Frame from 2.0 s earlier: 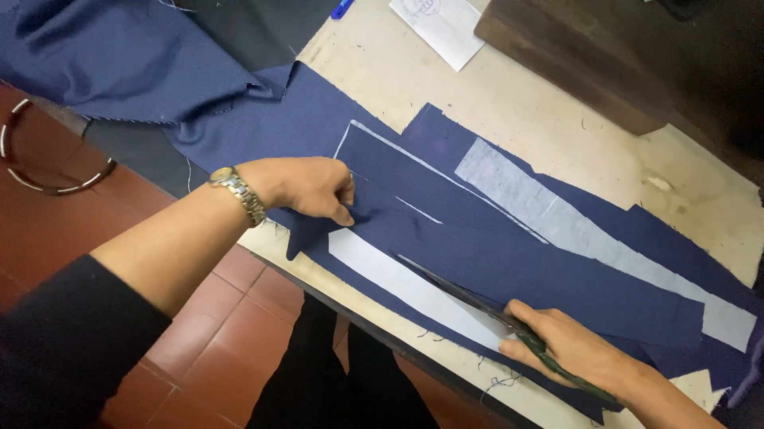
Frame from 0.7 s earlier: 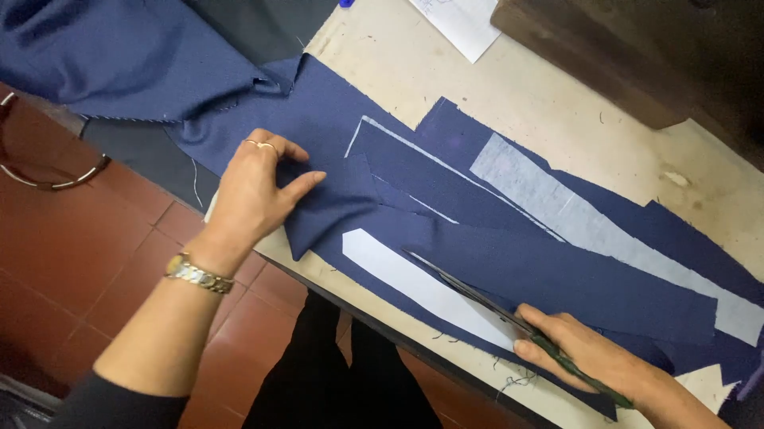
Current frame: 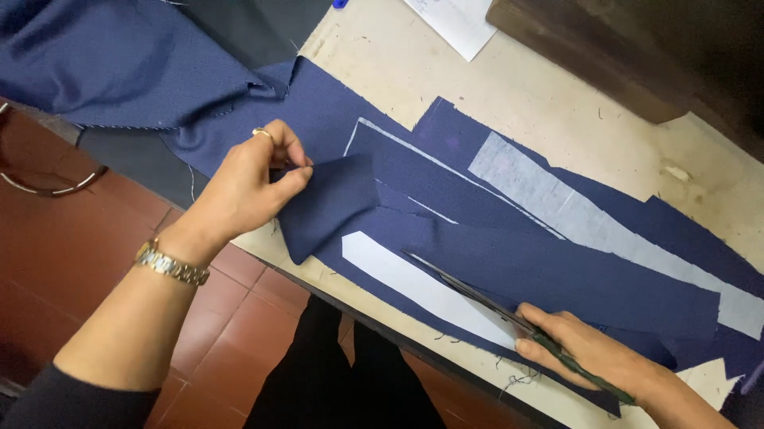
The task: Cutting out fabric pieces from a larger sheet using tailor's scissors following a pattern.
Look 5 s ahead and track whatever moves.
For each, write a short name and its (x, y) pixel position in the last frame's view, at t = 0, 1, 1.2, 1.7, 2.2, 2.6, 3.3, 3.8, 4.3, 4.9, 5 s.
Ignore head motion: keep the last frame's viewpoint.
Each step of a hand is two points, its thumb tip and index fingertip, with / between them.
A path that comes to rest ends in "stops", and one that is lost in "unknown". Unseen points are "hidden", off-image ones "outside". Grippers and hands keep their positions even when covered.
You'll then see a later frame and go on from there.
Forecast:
large tailor's scissors: (522, 324) (519, 324) (519, 322) (517, 322) (490, 311) (491, 311) (464, 296) (483, 334) (406, 357) (268, 375) (270, 373)
plain navy fabric offcut: (513, 262) (478, 254) stops
left hand: (308, 173)/(299, 172) (362, 256)/(367, 223) (345, 271)/(364, 246) (342, 275)/(361, 247) (353, 270)/(355, 244) (353, 271)/(339, 238) (350, 273)/(329, 253) (274, 235)/(300, 224) (299, 204)/(305, 204) (293, 208)/(282, 202) (294, 205)/(283, 203)
right hand: (513, 343)/(527, 347) (511, 340)/(520, 347) (509, 339)/(522, 345) (508, 340)/(524, 348) (476, 325)/(495, 330) (477, 324)/(497, 335) (451, 307)/(478, 322) (476, 352)/(494, 368) (394, 422)/(408, 373) outside/(222, 410) outside/(224, 405)

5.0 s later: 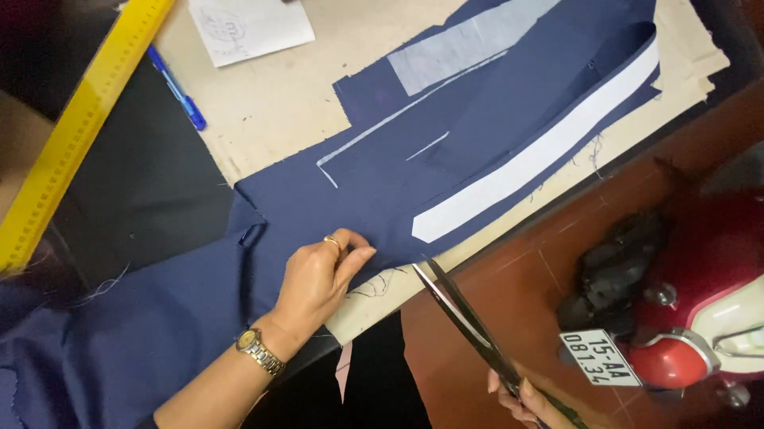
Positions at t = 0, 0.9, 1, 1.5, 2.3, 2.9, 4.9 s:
large tailor's scissors: (485, 346) (457, 327) (457, 326) (493, 325) (554, 143) (552, 114) (646, 95)
plain navy fabric offcut: (487, 131) (487, 131) (487, 131) (497, 133) (534, 73) (534, 69) (563, 32)
left hand: (368, 253)/(357, 263) (386, 278)/(368, 271) (387, 277)/(367, 272) (381, 258)/(373, 241) (334, 165)/(334, 148) (415, 170)/(396, 174) (526, 87)/(501, 66)
right hand: (527, 384)/(491, 394) (454, 338)/(437, 359) (454, 336)/(436, 355) (504, 347)/(490, 332) (565, 177)/(575, 145) (569, 133)/(579, 113) (665, 119)/(646, 137)

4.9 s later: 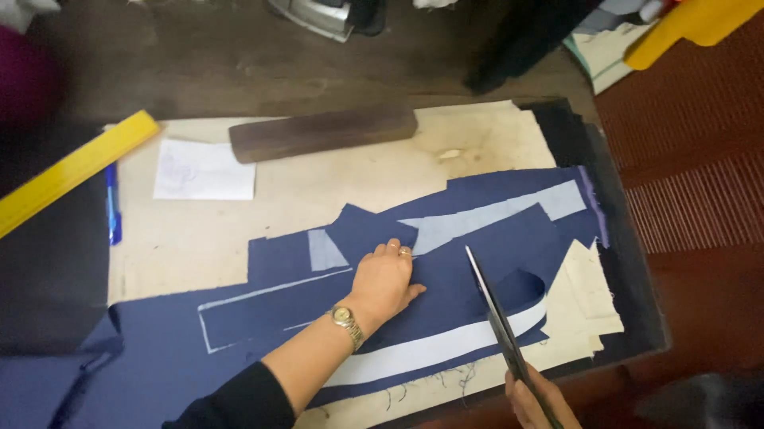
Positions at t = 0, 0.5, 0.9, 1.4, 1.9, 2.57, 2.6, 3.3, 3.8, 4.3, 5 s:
large tailor's scissors: (507, 343) (518, 346) (528, 348) (528, 332) (488, 303) (407, 285) (411, 286) (389, 308) (391, 305) (390, 311) (373, 308)
navy strip with white interfacing: (430, 350) (430, 350) (430, 350) (417, 353) outside (143, 217) (141, 224) (119, 257) (109, 258) (115, 259) (135, 267)
plain navy fabric offcut: (460, 256) (452, 257) (343, 170) (198, 54) stops
left hand: (418, 289)/(402, 263) (421, 258)/(414, 255) unknown

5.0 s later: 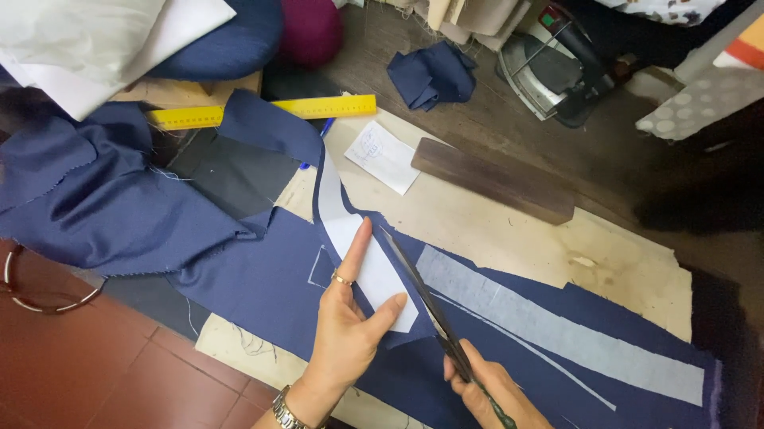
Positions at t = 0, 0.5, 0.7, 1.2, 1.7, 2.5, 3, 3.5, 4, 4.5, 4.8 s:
large tailor's scissors: (449, 337) (449, 338) (451, 339) (455, 323) (470, 324) (493, 352) (501, 358) stops
navy strip with white interfacing: (331, 191) (333, 193) (342, 186) (346, 212) (350, 217) (371, 241) (382, 247) (380, 250) (375, 247) stops
left hand: (401, 292)/(368, 223) (393, 283)/(369, 224) (377, 257)/(370, 215) (402, 280)/(373, 217) (389, 253)/(386, 206) (420, 287)/(398, 227) (431, 296)/(407, 236) (429, 298)/(399, 232) (427, 295)/(396, 230) stops
right hand: (461, 371)/(439, 375) (455, 371)/(452, 389) (467, 372)/(449, 381) (466, 362)/(449, 365) (487, 363)/(470, 362) (519, 394)/(485, 381) (529, 407)/(496, 393) (531, 412)/(495, 391) (527, 406)/(495, 398) stops

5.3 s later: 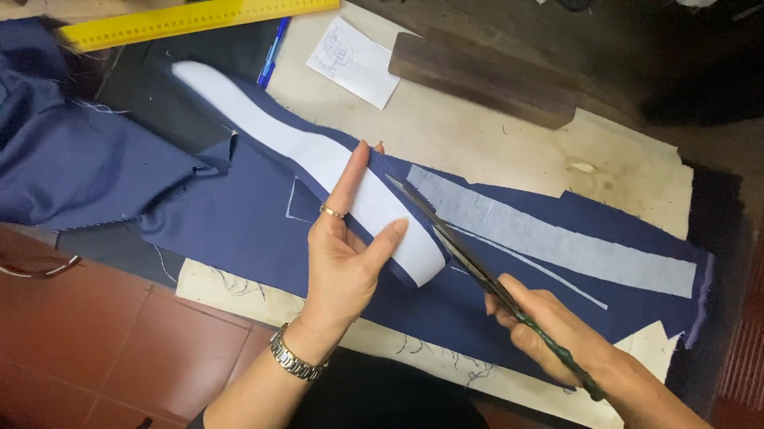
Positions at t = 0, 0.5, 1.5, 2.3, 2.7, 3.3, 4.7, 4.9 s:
large tailor's scissors: (492, 286) (494, 288) (485, 265) stops
navy strip with white interfacing: (334, 167) (337, 172) (341, 173) (340, 171) (339, 174) (341, 177) (375, 204) (377, 205)
left hand: (402, 219)/(361, 150) (404, 221)/(362, 154) (406, 219)/(364, 149) (396, 216)/(361, 148) (402, 221)/(357, 149) (405, 221)/(356, 149) (419, 228)/(347, 143) (420, 228)/(350, 146)
right hand: (521, 328)/(492, 322) (515, 324)/(492, 326) (516, 310)/(487, 304) (514, 308)/(488, 304) (520, 311)/(485, 308) (508, 306)/(493, 310) (511, 311)/(485, 304) (507, 305)/(488, 307)

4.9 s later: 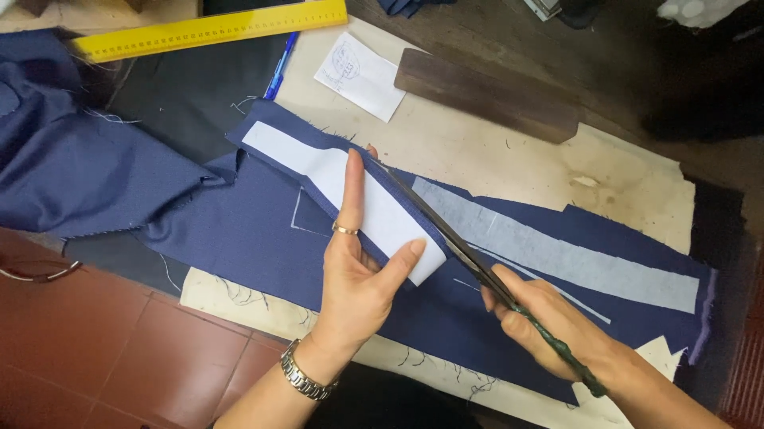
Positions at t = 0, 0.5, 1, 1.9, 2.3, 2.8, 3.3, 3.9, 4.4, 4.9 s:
large tailor's scissors: (488, 279) (489, 280) (481, 271) (488, 278) (481, 270) (484, 271) (482, 272) (479, 265) (481, 268) (473, 258)
navy strip with white interfacing: (380, 214) (380, 217) (379, 217) (385, 223) (383, 217) (389, 225) (391, 225) (387, 218) (390, 220) (383, 209)
left hand: (422, 238)/(354, 157) (411, 234)/(354, 158) (409, 229)/(347, 146) (391, 219)/(353, 158) (409, 227)/(347, 147) (419, 237)/(354, 154) (396, 222)/(351, 157) (415, 230)/(351, 150) (402, 221)/(353, 153) (404, 221)/(349, 142)
right hand: (507, 316)/(488, 317) (501, 314)/(497, 323) (511, 318)/(481, 311) (497, 310)/(494, 320) (506, 311)/(479, 308) (496, 304)/(484, 311) (497, 306)/(491, 319) (502, 306)/(477, 302) (489, 299)/(485, 311) (500, 302)/(471, 299)

